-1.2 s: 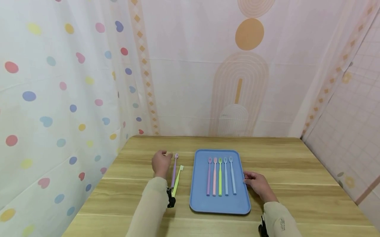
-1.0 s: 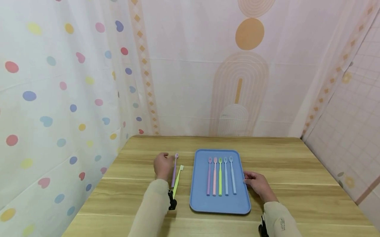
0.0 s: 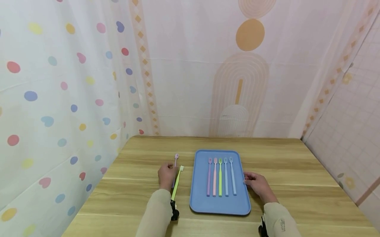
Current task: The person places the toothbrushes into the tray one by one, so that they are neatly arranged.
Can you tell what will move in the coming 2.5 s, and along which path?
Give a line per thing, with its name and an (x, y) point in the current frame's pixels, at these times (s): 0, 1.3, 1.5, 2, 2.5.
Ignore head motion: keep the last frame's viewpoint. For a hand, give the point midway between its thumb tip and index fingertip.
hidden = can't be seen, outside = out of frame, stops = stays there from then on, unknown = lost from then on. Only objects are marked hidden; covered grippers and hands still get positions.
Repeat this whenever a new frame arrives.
purple toothbrush: (175, 169) (174, 169) (173, 169) (171, 164) (171, 159)

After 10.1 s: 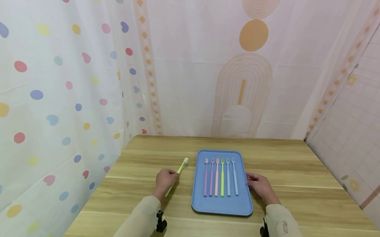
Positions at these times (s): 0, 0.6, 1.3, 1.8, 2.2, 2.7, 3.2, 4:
lime green toothbrush: (176, 176) (181, 171) (190, 170) (192, 169) (194, 169) (197, 170) (198, 173) (201, 177)
left hand: (170, 174) (174, 168) (182, 168) (184, 166) (187, 167) (189, 169) (190, 172) (192, 174)

